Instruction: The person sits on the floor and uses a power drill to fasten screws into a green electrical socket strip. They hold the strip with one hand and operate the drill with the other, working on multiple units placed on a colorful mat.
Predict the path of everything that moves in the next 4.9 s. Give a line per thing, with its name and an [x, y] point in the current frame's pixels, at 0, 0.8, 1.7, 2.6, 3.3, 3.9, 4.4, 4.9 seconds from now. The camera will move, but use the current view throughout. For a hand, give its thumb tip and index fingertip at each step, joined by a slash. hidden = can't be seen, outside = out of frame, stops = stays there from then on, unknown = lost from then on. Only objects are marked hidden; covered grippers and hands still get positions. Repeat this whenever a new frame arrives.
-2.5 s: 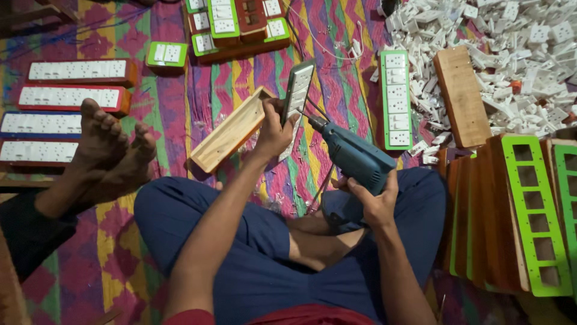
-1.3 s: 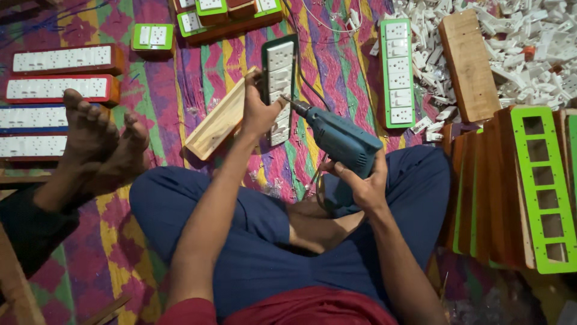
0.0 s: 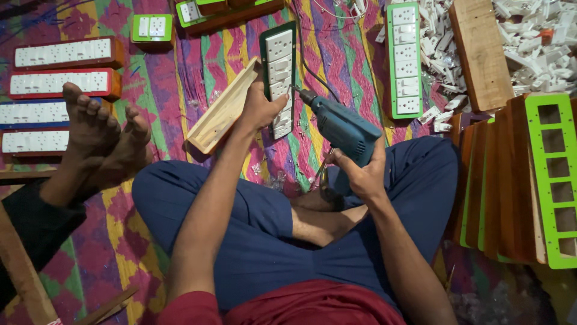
dark green socket strip panel: [280, 79] [298, 73] [294, 77] [282, 89] [284, 90] [289, 102] stops
left hand: [287, 95]/[287, 78] [296, 92]/[282, 76] [296, 94]/[280, 86] [286, 88]/[273, 71] [287, 85]/[281, 77] [287, 121]/[285, 91] [282, 119]/[271, 108] [285, 118]/[275, 108]

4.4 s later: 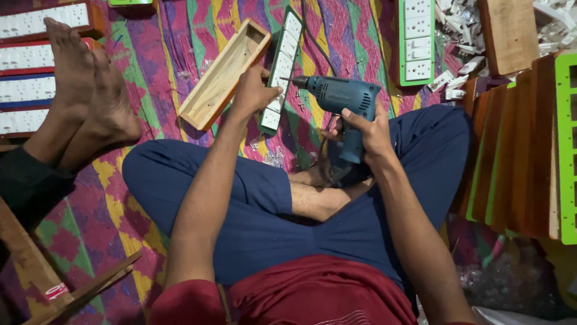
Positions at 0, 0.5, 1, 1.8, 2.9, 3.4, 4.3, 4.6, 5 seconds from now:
blue power drill: [345, 97] [345, 95] [346, 95] [343, 90] [336, 103] [334, 104] [342, 107] [336, 108] [331, 107]
dark green socket strip panel: [282, 70] [284, 69] [285, 68] [283, 67] [282, 69] [280, 72] [271, 70] [266, 69] [264, 69]
left hand: [281, 89]/[269, 77] [284, 88]/[273, 77] [284, 88]/[275, 78] [277, 94]/[269, 73] [270, 95]/[276, 76] [266, 97]/[271, 80] [269, 103]/[260, 83] [265, 103]/[259, 79] [264, 89]/[266, 88]
right hand: [344, 112]/[352, 96] [343, 112]/[348, 96] [342, 110]/[346, 97] [341, 105]/[348, 90] [333, 119]/[343, 97] [329, 121]/[340, 96] [335, 125]/[344, 101] [329, 125]/[338, 101] [324, 124]/[334, 98]

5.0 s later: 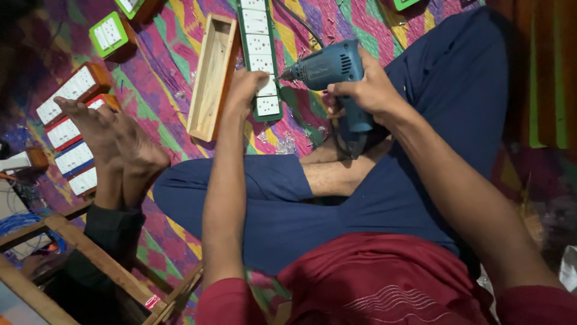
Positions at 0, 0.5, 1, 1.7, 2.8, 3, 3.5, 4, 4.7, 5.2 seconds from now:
blue power drill: [332, 67] [336, 60] [345, 66] [339, 72] [358, 76] [350, 75] [348, 75] [352, 73] [350, 73] [347, 70]
dark green socket strip panel: [260, 52] [261, 48] [268, 46] [268, 50] [266, 41] stops
left hand: [266, 73]/[269, 70] [266, 61]/[269, 70] [280, 66]/[276, 74] [276, 66]/[273, 62] [275, 79]/[268, 67] [278, 71]/[267, 57] [282, 76]/[276, 65] [281, 72]/[281, 73] stops
right hand: [330, 89]/[332, 56] [335, 80]/[340, 61] [348, 87]/[350, 59] [339, 91]/[342, 63] [361, 96]/[362, 73] [351, 97]/[354, 74] [348, 97]/[353, 70] [352, 94]/[355, 69] [350, 95]/[354, 67] [346, 90]/[346, 71]

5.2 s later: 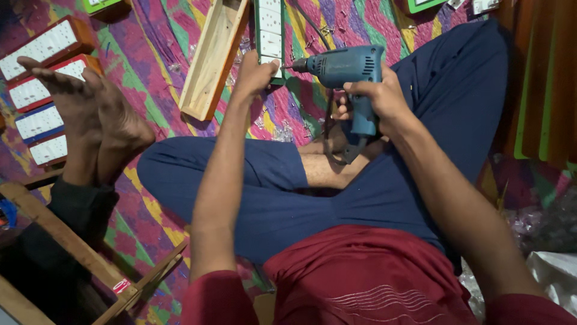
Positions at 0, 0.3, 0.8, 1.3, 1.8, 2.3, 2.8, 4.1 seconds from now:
blue power drill: [350, 67] [348, 62] [346, 64] [347, 63] [349, 53] [352, 54] [348, 57] [349, 62]
dark green socket strip panel: [270, 27] [268, 26] [268, 27] [270, 14] [278, 0] stops
left hand: [277, 63]/[276, 63] [274, 61]/[275, 62] [272, 60]/[273, 61] [274, 58]/[272, 54] [283, 47]/[281, 47] [284, 37]/[275, 39] [281, 38]/[261, 31] [278, 65]/[272, 56]
right hand: [347, 87]/[349, 68] [348, 82]/[346, 61] [344, 81]/[346, 60] [341, 79]/[344, 62] [344, 66]/[344, 59] [353, 59]/[347, 68] [346, 69]/[348, 63] [354, 85]/[355, 64]

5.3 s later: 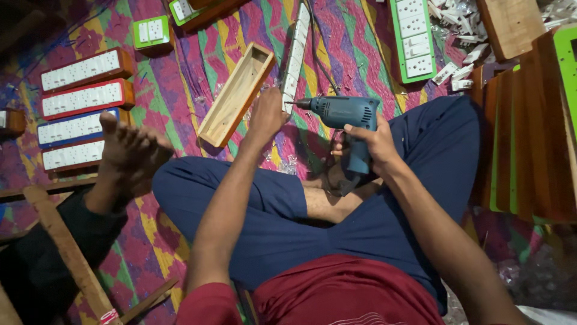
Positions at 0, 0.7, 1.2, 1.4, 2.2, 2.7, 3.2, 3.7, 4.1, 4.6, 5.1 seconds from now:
blue power drill: [347, 113] [360, 106] [376, 75] [374, 78] [364, 66] stops
dark green socket strip panel: [296, 59] [293, 57] [294, 54] [288, 51] [346, 93] [358, 87] [384, 75] [374, 61] [350, 21] [340, 22] [355, 81]
left hand: [284, 110]/[278, 101] [293, 109]/[273, 91] [290, 76]/[280, 81] [281, 63]/[280, 74] [301, 101]/[293, 114] [315, 97]/[302, 112] [352, 94]/[344, 103] [350, 79]/[346, 89] [319, 54]/[322, 65] [309, 33]/[316, 42] [331, 98]/[317, 83]
right hand: [347, 129]/[351, 113] [363, 124]/[359, 112] [380, 75]/[365, 75] [369, 84]/[364, 84] [398, 68]/[413, 58] [410, 68]/[411, 65] [386, 76]/[414, 44] [363, 82]/[384, 50] [319, 112]/[326, 71] [313, 100]/[316, 67] [410, 34]/[412, 23]

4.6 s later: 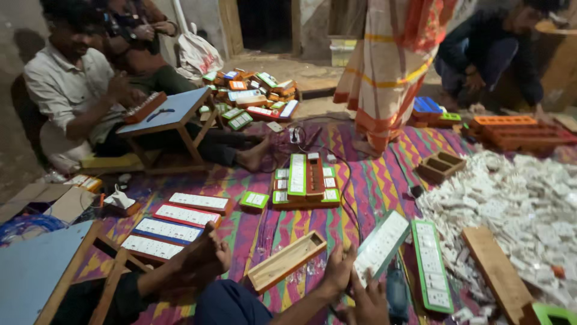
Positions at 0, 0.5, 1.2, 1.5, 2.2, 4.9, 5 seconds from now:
dark green socket strip panel: [379, 249] [383, 300] [356, 300] [288, 251] [284, 261] [201, 193] [201, 193]
long open wooden box: [287, 261] [287, 261] [287, 261] [287, 261] [294, 271] [201, 201] [201, 201]
left hand: [354, 247]/[357, 256] [360, 303]/[350, 287] outside/[339, 288] [291, 269]/[284, 249] [279, 285]/[278, 258] [302, 190]/[282, 182] [304, 187]/[283, 177]
right hand: [343, 299]/[353, 273] [433, 282]/[434, 275] [390, 284]/[394, 276] [409, 284]/[398, 284] [404, 285]/[390, 287] outside outside

